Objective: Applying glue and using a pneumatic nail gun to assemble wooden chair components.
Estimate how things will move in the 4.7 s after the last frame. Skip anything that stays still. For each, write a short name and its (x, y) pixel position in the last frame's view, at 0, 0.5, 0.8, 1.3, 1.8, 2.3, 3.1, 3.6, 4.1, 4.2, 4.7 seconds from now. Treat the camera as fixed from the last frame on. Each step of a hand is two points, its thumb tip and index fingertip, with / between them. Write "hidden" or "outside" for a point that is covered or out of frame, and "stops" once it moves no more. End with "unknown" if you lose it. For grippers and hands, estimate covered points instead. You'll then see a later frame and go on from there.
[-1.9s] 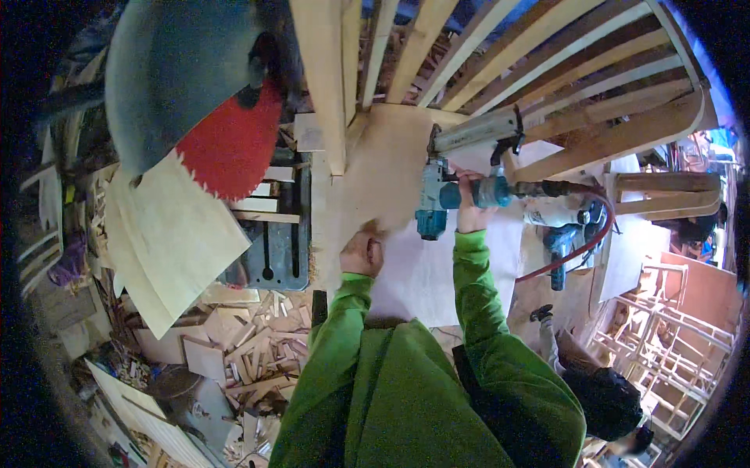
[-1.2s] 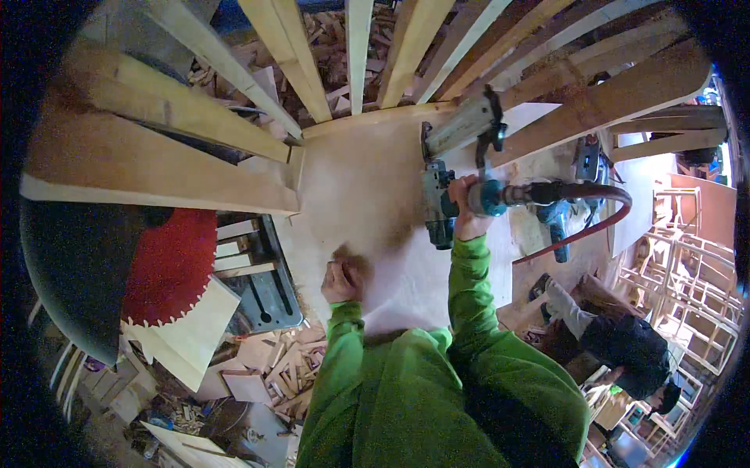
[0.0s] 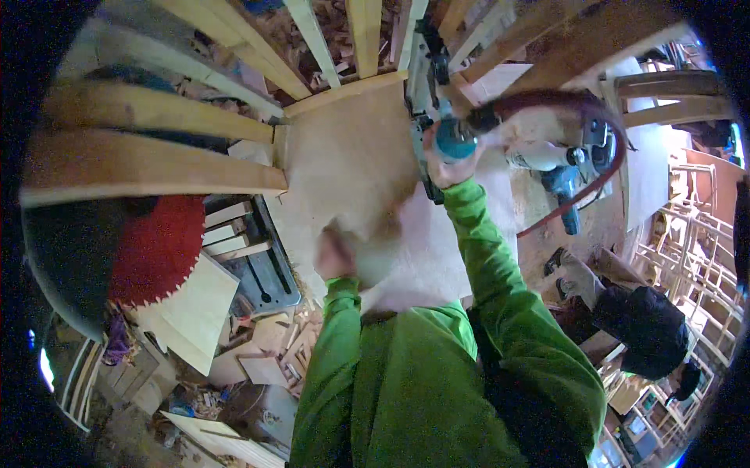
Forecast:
teal and silver pneumatic nail gun: (436, 119) (437, 114) (439, 117) (451, 134) (469, 118) (469, 120) (453, 106) (457, 112) (397, 130) (398, 131) (398, 123)
left hand: (341, 241)/(331, 237) (351, 237)/(338, 229) (353, 236)/(340, 229) (353, 237)/(338, 227) (356, 237)/(342, 231) (355, 239)/(342, 232) (374, 249)/(363, 231) (371, 245)/(360, 230) (372, 242)/(364, 233) stops
right hand: (431, 138)/(442, 128) (430, 129)/(435, 114) (433, 126)/(435, 119) (451, 135)/(464, 129) (471, 123)/(485, 114) (473, 121)/(481, 114) (466, 119)/(454, 104) (460, 131)/(464, 119) (393, 153)/(396, 122) stops

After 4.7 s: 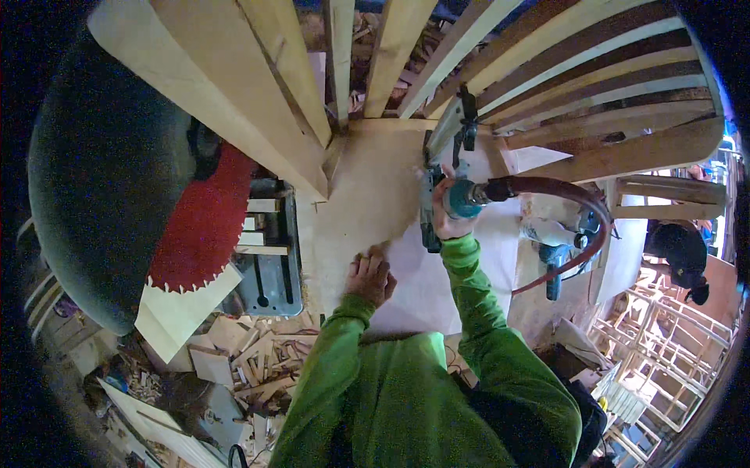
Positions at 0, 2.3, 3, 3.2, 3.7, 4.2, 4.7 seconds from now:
teal and silver pneumatic nail gun: (445, 175) (442, 175) (401, 179) (397, 185) (393, 179) (406, 186) (486, 307)
left hand: (388, 275)/(383, 265) (384, 276)/(379, 267) (391, 274)/(385, 262) (392, 272)/(385, 264) (401, 287)/(391, 284) (397, 278)/(392, 266) (385, 267)/(380, 255)
right hand: (433, 199)/(445, 174) (434, 204)/(440, 183) (391, 199)/(402, 188) (412, 199)/(401, 181) (419, 202)/(400, 185) (403, 212)/(412, 195) (483, 312)/(491, 309)

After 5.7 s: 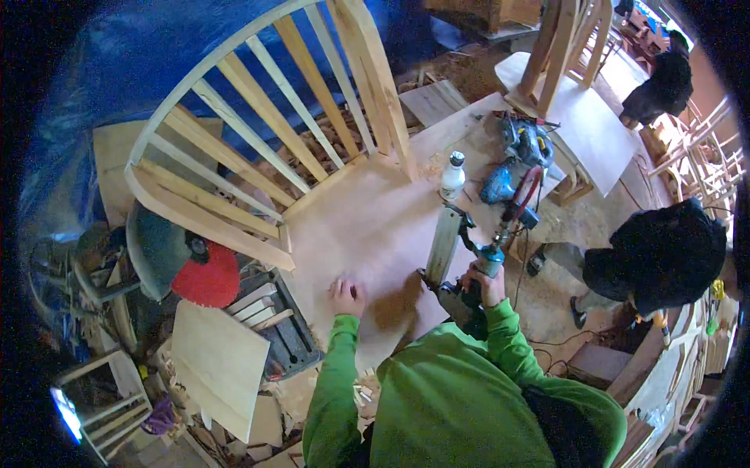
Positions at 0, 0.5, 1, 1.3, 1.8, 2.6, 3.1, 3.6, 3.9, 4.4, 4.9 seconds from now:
teal and silver pneumatic nail gun: (459, 271) (470, 279) (467, 266) (465, 269) (463, 271) (411, 281) (401, 290) (402, 284) stops
left hand: (355, 284)/(349, 285) (328, 198)/(318, 191) (328, 195)/(321, 193) (330, 194)/(319, 190) (331, 201)/(321, 196) (362, 324)/(365, 325) (366, 328)/(362, 328) (439, 310)/(419, 290) (439, 308)/(423, 289) stops
right hand: (471, 272)/(471, 269) (481, 284)/(484, 279) (484, 270)/(486, 265) (484, 270)/(487, 265) (483, 272)/(485, 266) (433, 270)/(428, 275) (418, 305)/(412, 322) (442, 254)/(432, 249) (447, 268)/(430, 267) (440, 268)/(433, 267) (441, 267)/(438, 265)

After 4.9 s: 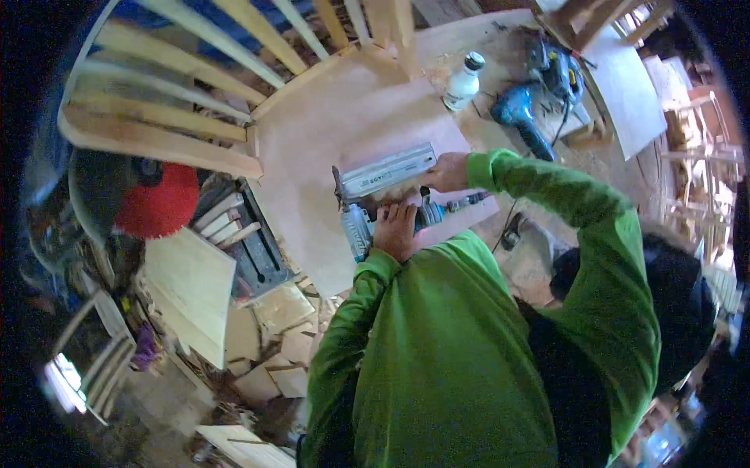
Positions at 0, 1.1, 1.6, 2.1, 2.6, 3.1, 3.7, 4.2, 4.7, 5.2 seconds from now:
teal and silver pneumatic nail gun: (381, 197) (380, 194) (380, 197) (382, 194) (382, 196) (389, 200) (377, 224) (513, 119) (532, 125) (572, 155)
left hand: (423, 234)/(414, 207) (442, 181)/(422, 184) (430, 186)/(426, 186) (429, 189)/(416, 181) (443, 183)/(425, 174) (385, 212)/(371, 209) (304, 248)/(318, 246) (418, 223)/(400, 198) (444, 226)/(454, 197) (458, 232)/(479, 198)
right hand: (434, 183)/(430, 180) (448, 195)/(446, 189) (449, 185)/(450, 178) (415, 159)/(414, 141) (406, 172)/(393, 159) (412, 215)/(394, 194) (395, 245)/(387, 208) (550, 208)/(504, 166) (575, 216)/(514, 166) (610, 253)/(552, 180)

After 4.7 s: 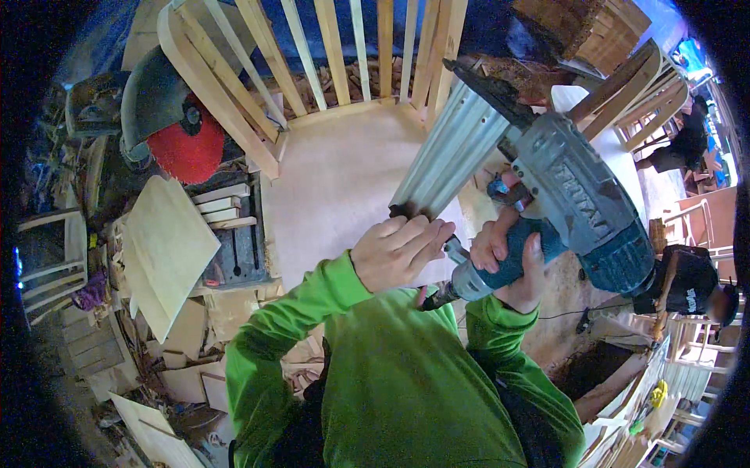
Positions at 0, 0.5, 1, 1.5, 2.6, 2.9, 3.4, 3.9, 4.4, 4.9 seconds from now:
teal and silver pneumatic nail gun: (521, 181) (547, 204) (543, 194) (466, 172) (378, 173) (276, 225) (319, 216) (371, 203) (378, 186) (378, 186)
left hand: (432, 254)/(449, 227) (444, 257)/(469, 229) (393, 252)/(375, 216) (377, 274)/(356, 250) (325, 222)/(354, 213) (320, 201)/(336, 187) (307, 275)/(314, 258) (288, 319)/(284, 298) (242, 349)/(263, 310) (295, 378)/(306, 340)
right hand: (543, 234)/(503, 200) (569, 262)/(529, 213) (585, 276)/(544, 188) (527, 185)/(483, 164) (371, 208)/(368, 199) (298, 251)/(289, 233) (327, 211)/(334, 210) (374, 181)/(371, 186) (392, 177)/(392, 164) (343, 357)/(334, 360)

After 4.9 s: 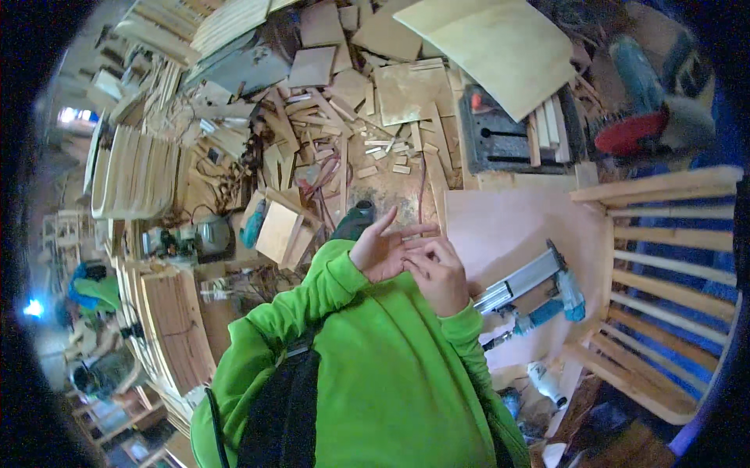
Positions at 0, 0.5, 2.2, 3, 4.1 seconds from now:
left hand: (393, 206)/(437, 228) (331, 244)/(340, 245) (391, 356)/(392, 353) (482, 422)/(483, 427) (476, 424)/(476, 431)
right hand: (413, 263)/(411, 254) (339, 247)/(341, 241) (290, 163)/(293, 162) (314, 282)/(314, 278) (324, 311)/(325, 305)

